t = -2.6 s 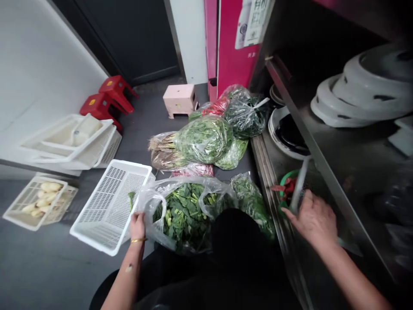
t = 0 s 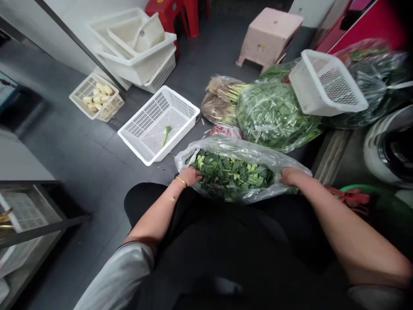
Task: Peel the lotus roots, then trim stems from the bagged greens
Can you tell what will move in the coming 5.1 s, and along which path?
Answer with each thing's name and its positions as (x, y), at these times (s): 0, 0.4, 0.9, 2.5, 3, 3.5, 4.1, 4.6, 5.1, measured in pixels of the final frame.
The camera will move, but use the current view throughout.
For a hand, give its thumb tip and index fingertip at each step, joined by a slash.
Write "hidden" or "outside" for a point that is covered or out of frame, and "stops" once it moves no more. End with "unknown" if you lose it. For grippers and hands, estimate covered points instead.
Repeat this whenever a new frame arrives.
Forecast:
large white perforated basket: (159, 125) (159, 125) (159, 125) (162, 131) (162, 140) (152, 159) stops
broccolini stalk: hidden hidden (209, 174) (207, 168) (195, 162) (167, 183) (164, 198) (154, 215) (157, 211)
left hand: (201, 176)/(201, 175) (200, 154)/(202, 145) (210, 178)/(209, 177) (164, 173)/(167, 170) (160, 169)/(159, 168) (168, 195)/(172, 200) (168, 208)/(161, 210) (155, 217)/(164, 229) (154, 208)/(161, 224)
right hand: (274, 180)/(272, 178) (217, 159)/(222, 156) (217, 161)/(223, 168) (204, 168)/(212, 175) (189, 156)/(200, 166) (162, 195)/(173, 194) (168, 214)/(171, 210) (163, 211)/(173, 206) (180, 226)/(181, 212)

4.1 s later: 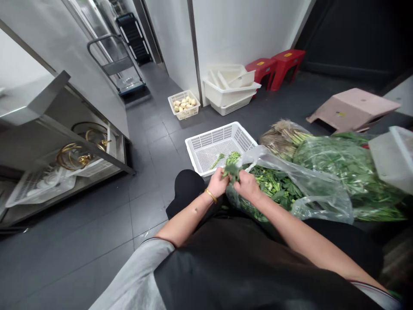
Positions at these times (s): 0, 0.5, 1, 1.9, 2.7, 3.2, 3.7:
broccolini stalk: (231, 166) (225, 170) (227, 169) (241, 174) (233, 170) (227, 171) (228, 171)
left hand: (230, 175)/(223, 174) (225, 171)/(226, 183) (225, 167)/(225, 179) (242, 176)/(241, 183) (230, 169)/(230, 186) (228, 167)/(228, 178) (228, 167)/(228, 178)
right hand: (230, 177)/(230, 179) (229, 173)/(231, 178) (230, 194)/(234, 187) (241, 173)/(249, 185) (237, 177)/(239, 184) (233, 196)/(236, 199) (227, 188)/(234, 195)

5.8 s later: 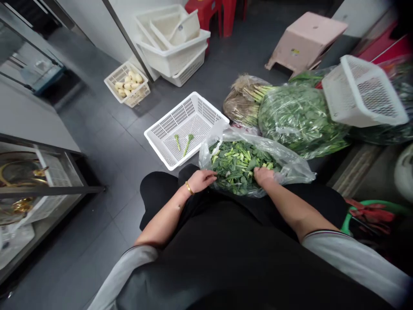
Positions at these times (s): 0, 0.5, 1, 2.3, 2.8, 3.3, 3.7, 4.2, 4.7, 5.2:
thick broccolini stalk: hidden (241, 177) (232, 166) (196, 159) (196, 164) (190, 166) (198, 169) (197, 163) (190, 164) (190, 165)
left hand: (217, 177)/(219, 175) (228, 186)/(233, 171) (223, 171)/(225, 185) (205, 168)/(201, 163) (193, 167)/(199, 174) (189, 165)/(195, 175) (196, 170)/(202, 179) (194, 170)/(198, 176) (189, 167)/(195, 177) (189, 166)/(194, 177)
right hand: (258, 177)/(257, 173) (250, 181)/(248, 175) (258, 149)/(256, 153) (200, 191)/(201, 193) (193, 185)/(205, 189) (194, 197)/(199, 196) (195, 162)/(205, 170) (195, 171)/(203, 177) (198, 193)/(205, 186) (195, 206)/(203, 197)

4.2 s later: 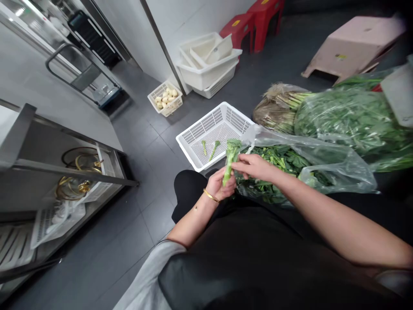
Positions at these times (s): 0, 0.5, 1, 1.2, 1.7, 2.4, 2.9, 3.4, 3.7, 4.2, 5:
thick broccolini stalk: (230, 161) (223, 162) (223, 163) (227, 166) (222, 168) (225, 166) (219, 174) (218, 174) (221, 178) (216, 179) (214, 179)
left hand: (227, 167)/(231, 173) (221, 165)/(227, 174) (221, 164)/(226, 174) (225, 167)/(230, 179) (220, 164)/(225, 173) (222, 168)/(226, 178) (221, 162)/(223, 169) (221, 160)/(224, 166) (225, 164)/(228, 170) (218, 162)/(224, 168) (224, 154)/(224, 162)
right hand: (228, 168)/(234, 175) (230, 189)/(236, 185) (227, 200)/(234, 195) (228, 161)/(231, 171) (225, 183)/(234, 183) (231, 164)/(230, 163) (230, 185)/(236, 185) (232, 179)/(236, 183) (227, 163)/(235, 167) (229, 173)/(230, 174) (264, 151)/(260, 152)

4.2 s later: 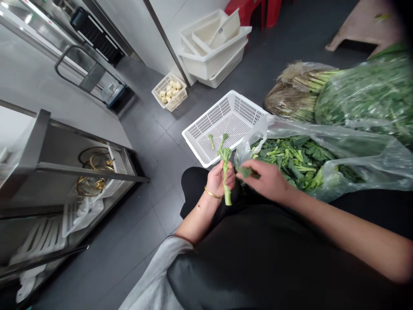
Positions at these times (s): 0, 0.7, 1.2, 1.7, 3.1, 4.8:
thick broccolini stalk: (226, 175) (223, 175) (221, 149) (219, 128) stops
left hand: (226, 161)/(232, 168) (233, 151)/(233, 160) unknown
right hand: (238, 174)/(238, 175) (279, 148)/(275, 148) outside unknown

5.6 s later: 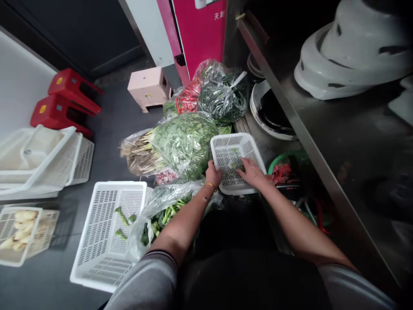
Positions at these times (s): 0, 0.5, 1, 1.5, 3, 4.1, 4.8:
small white perforated basket: (237, 163) (236, 166) (203, 229) stops
left hand: (218, 170)/(214, 160) (183, 204)/(183, 190) (173, 274)/(172, 257) (133, 300)/(135, 278) outside outside outside
right hand: (236, 169)/(239, 157) (240, 171)/(242, 161) (200, 244)/(200, 241) (175, 245)/(179, 240) outside outside outside

